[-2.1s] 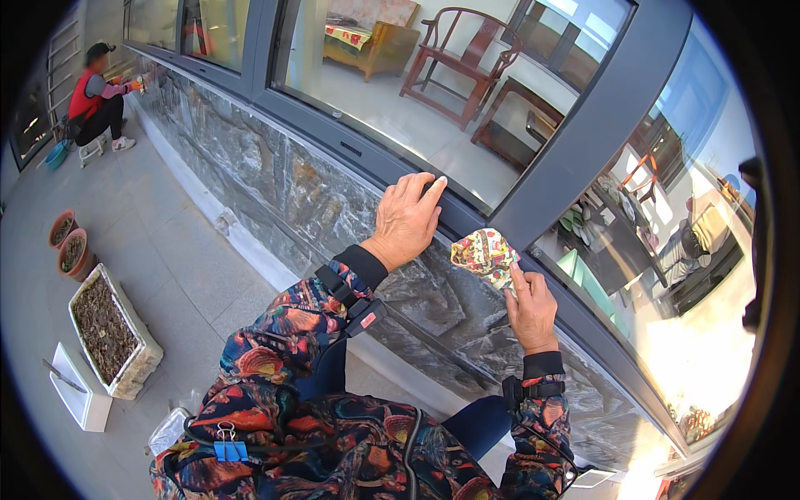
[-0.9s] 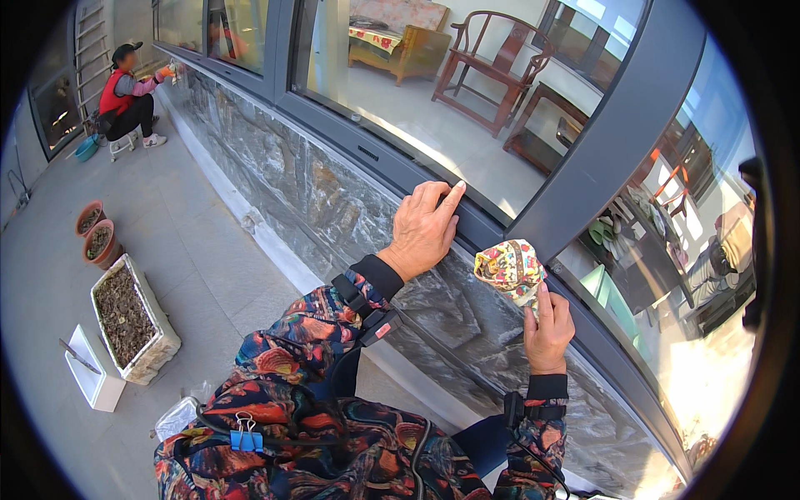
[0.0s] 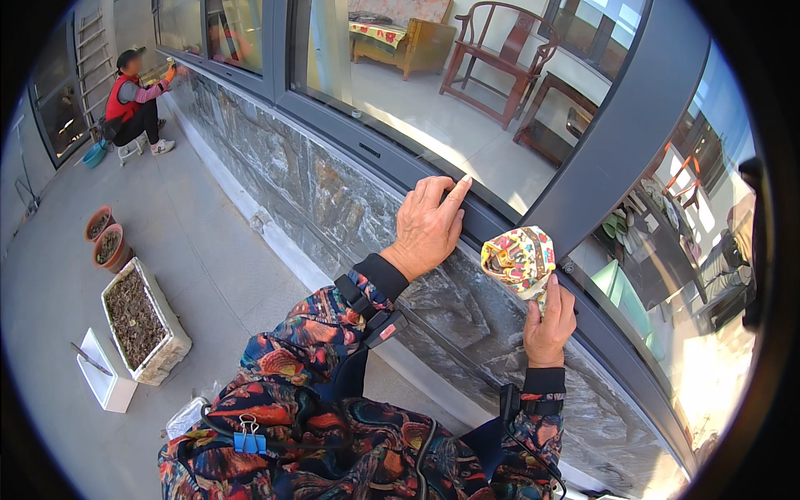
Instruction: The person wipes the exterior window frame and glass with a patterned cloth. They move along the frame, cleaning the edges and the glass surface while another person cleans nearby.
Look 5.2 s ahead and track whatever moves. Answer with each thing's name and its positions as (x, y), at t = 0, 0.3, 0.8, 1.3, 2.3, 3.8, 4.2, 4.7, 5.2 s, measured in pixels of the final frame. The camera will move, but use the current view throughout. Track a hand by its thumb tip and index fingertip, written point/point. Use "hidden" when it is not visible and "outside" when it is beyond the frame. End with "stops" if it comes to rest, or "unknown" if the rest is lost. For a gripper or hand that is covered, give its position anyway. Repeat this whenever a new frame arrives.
colorful patterned cloth: (520, 261) (552, 268) (571, 272) (575, 274) (624, 153) (584, 163) (539, 274) (498, 242) (382, 155)
left hand: (454, 214)/(467, 179) (450, 231)/(445, 226) (497, 276)/(515, 245) (409, 186)/(408, 153) (392, 342)/(396, 329) (388, 333)/(391, 319) (383, 334)/(387, 319) (410, 332)/(412, 324) (419, 330)/(418, 324)
right hand: (528, 298)/(552, 274) (540, 302)/(566, 282) (549, 305)/(576, 287) (555, 306)/(581, 289) (627, 218)/(651, 183) (608, 222)/(619, 182) (556, 320)/(566, 289) (524, 286)/(528, 253) (418, 186)/(408, 154)

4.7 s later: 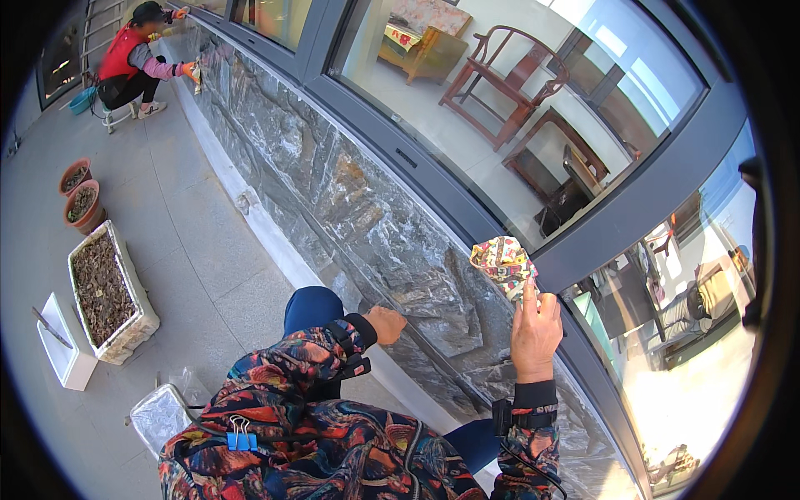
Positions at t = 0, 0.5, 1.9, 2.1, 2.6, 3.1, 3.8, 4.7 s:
colorful patterned cloth: (505, 265) (412, 163) (410, 164) (461, 220) (638, 149) (649, 48) (530, 118) outside
left hand: (395, 336)/(397, 328) (402, 335)/(401, 329) (399, 330)/(393, 322) (386, 324)/(379, 315) (382, 322)/(377, 312) (391, 320)/(385, 311) stops
right hand: (521, 307)/(531, 279) (442, 201)/(440, 169) (440, 203)/(438, 173) (483, 266)/(487, 234) (639, 211)/(662, 178) (663, 103)/(676, 76) (560, 171)/(561, 131) (548, 40)/(545, 9)

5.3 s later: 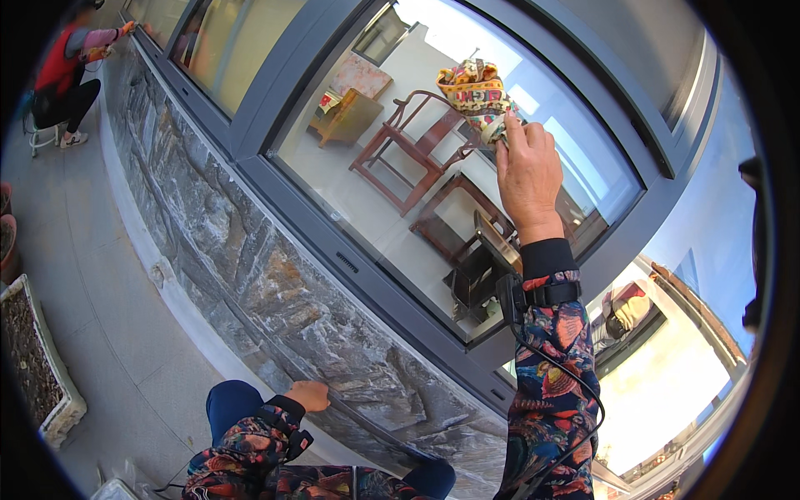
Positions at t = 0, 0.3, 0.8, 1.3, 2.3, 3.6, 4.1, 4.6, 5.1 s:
colorful patterned cloth: (475, 96) (372, 235) (536, 114) (464, 26) (282, 132) (523, 362) (514, 375) stops
left hand: (328, 404)/(319, 396) (329, 402)/(321, 394) (331, 403)/(323, 396) (340, 410)/(333, 401) (343, 405)/(339, 399) (315, 352)/(313, 338) (344, 171)/(337, 142) (339, 173)/(340, 145) (336, 174)/(338, 146)
right hand: (500, 148)/(507, 115) (409, 266)/(401, 237) (551, 167)/(562, 138) (489, 60)/(492, 41) (309, 158)/(303, 147) (501, 394)/(527, 368) (496, 400)/(519, 383) stops

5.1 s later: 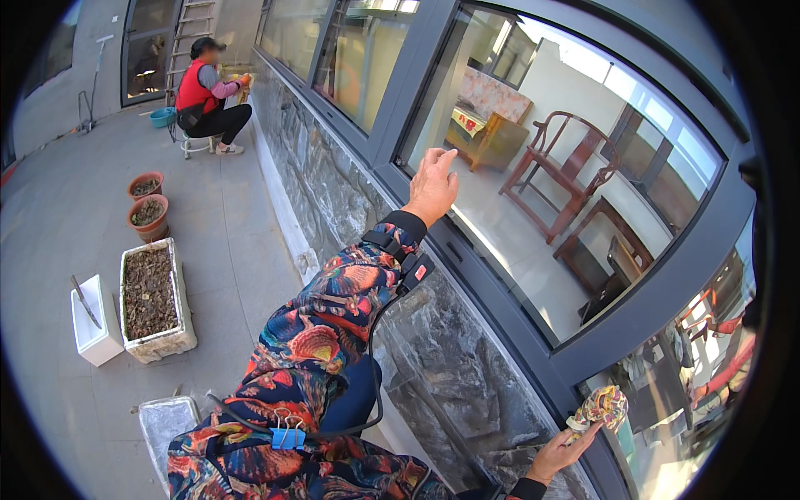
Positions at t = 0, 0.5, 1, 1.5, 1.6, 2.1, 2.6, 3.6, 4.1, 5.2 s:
colorful patterned cloth: (600, 410) (601, 411) (599, 413) (600, 414) (599, 414) (601, 418) (605, 408) (554, 389) (554, 393) (549, 370)
left hand: (452, 178)/(452, 154) (449, 177)/(451, 153) (447, 177)/(452, 153) (448, 178)/(451, 152) (448, 178)/(448, 151) (507, 187)/(480, 150) (451, 398)/(454, 392) (413, 403)/(414, 397) (410, 400)/(413, 391) (405, 399)/(407, 392)
right hand: (573, 434)/(601, 420) (569, 435)/(599, 423) (570, 437)/(599, 425) (569, 438)/(599, 426) (570, 438)/(599, 426) (573, 439)/(600, 427) (575, 434)/(606, 418) (530, 421)/(557, 397) (529, 427)/(550, 404) (558, 409)/(563, 382)

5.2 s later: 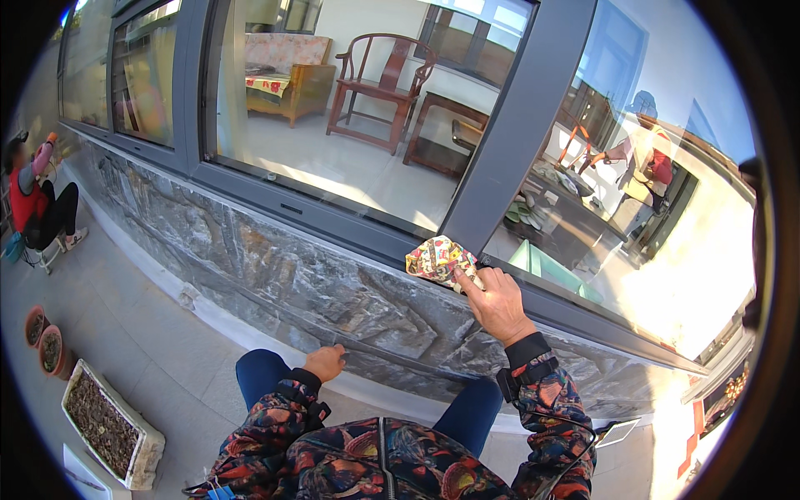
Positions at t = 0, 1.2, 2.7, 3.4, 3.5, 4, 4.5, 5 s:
colorful patterned cloth: (442, 262) (532, 260) (524, 297) (522, 309) (521, 312) (534, 287) (512, 280) (583, 327)
left hand: (344, 360)/(341, 353) (476, 220)/(491, 182) (473, 240)/(492, 213) (460, 277)/(472, 260) (442, 313)/(452, 299) (362, 378)/(358, 375) (349, 376)/(347, 372) (351, 378)/(349, 372)
right hand: (475, 290)/(462, 266) (518, 294)/(540, 271) (510, 331)/(531, 308) (507, 344)/(526, 321) (505, 347)/(524, 324) (537, 325)/(539, 300) (522, 321)/(521, 296) (570, 361)/(584, 338)

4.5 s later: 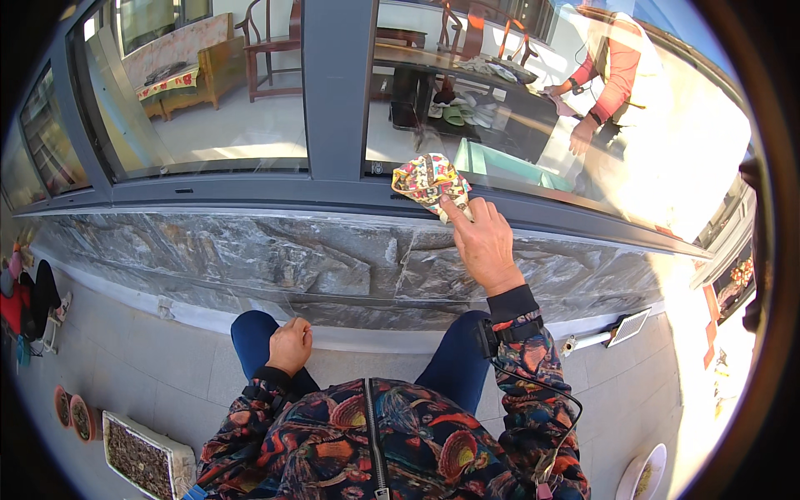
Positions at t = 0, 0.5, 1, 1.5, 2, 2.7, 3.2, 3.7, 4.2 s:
colorful patterned cloth: (432, 184) (544, 220) (323, 281) (297, 309) (302, 310) (302, 309) (304, 306) (300, 306) (305, 266)
left hand: (309, 332)/(306, 329) (311, 333)/(308, 328) (361, 296)/(368, 281) (312, 322)/(312, 318) (315, 322)/(314, 318) (315, 322)/(315, 318) (317, 322)/(317, 319) (315, 321)/(315, 320) (317, 282)/(320, 263)
right hand: (462, 228)/(448, 199) (539, 263)/(549, 233) (371, 305)/(370, 276) (510, 194)/(516, 197) (511, 191)/(518, 198) (511, 191)/(518, 198) (508, 209)/(517, 188) (356, 293)/(346, 267) (311, 313)/(317, 299)

